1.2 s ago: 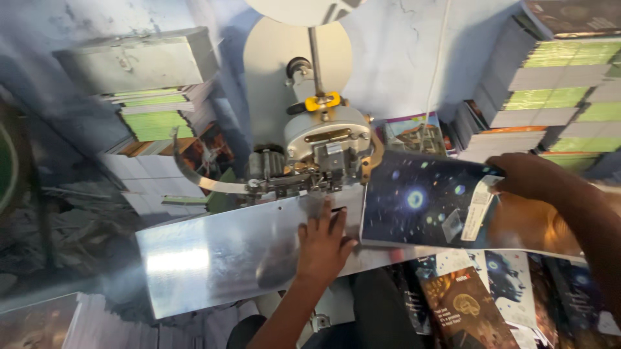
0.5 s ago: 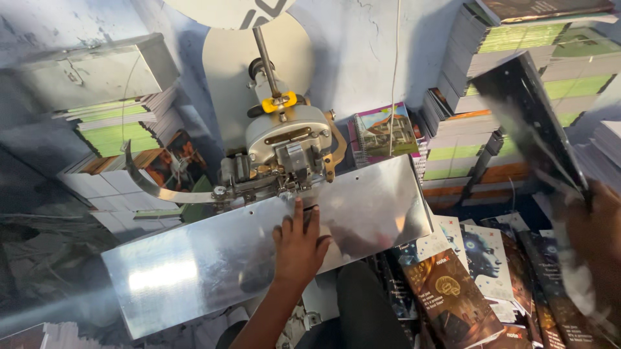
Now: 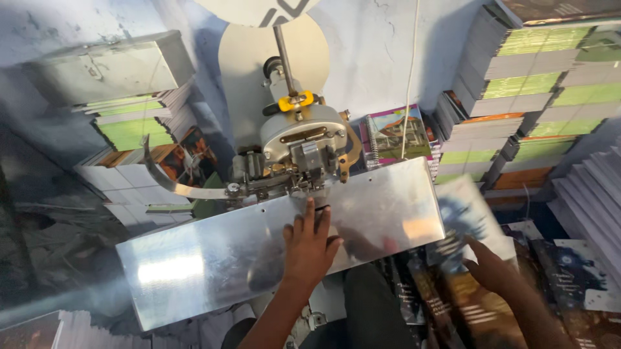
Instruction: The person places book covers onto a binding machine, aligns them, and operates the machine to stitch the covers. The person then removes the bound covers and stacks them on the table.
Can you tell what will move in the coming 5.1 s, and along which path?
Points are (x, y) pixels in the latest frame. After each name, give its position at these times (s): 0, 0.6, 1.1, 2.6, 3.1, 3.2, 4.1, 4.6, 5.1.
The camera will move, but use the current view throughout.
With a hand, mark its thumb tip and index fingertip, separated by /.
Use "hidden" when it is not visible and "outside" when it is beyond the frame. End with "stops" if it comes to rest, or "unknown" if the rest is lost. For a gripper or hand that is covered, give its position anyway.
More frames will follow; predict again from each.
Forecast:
booklet with glossy blue and brown cover: (475, 271) (387, 280) stops
booklet with glossy blue and brown cover: (29, 334) (29, 334) (29, 334) (29, 334) outside outside outside outside outside
left hand: (340, 241)/(326, 209) (337, 243)/(324, 210) (311, 249)/(311, 231) outside outside outside outside outside/(98, 347) (107, 297)/(81, 258)
right hand: (460, 256)/(465, 228) (422, 217)/(420, 190) (377, 225)/(372, 202) (276, 240)/(263, 220) (274, 242)/(262, 220) (269, 248)/(261, 222) (95, 330)/(97, 347) (131, 329)/(122, 320) (199, 283)/(194, 273)

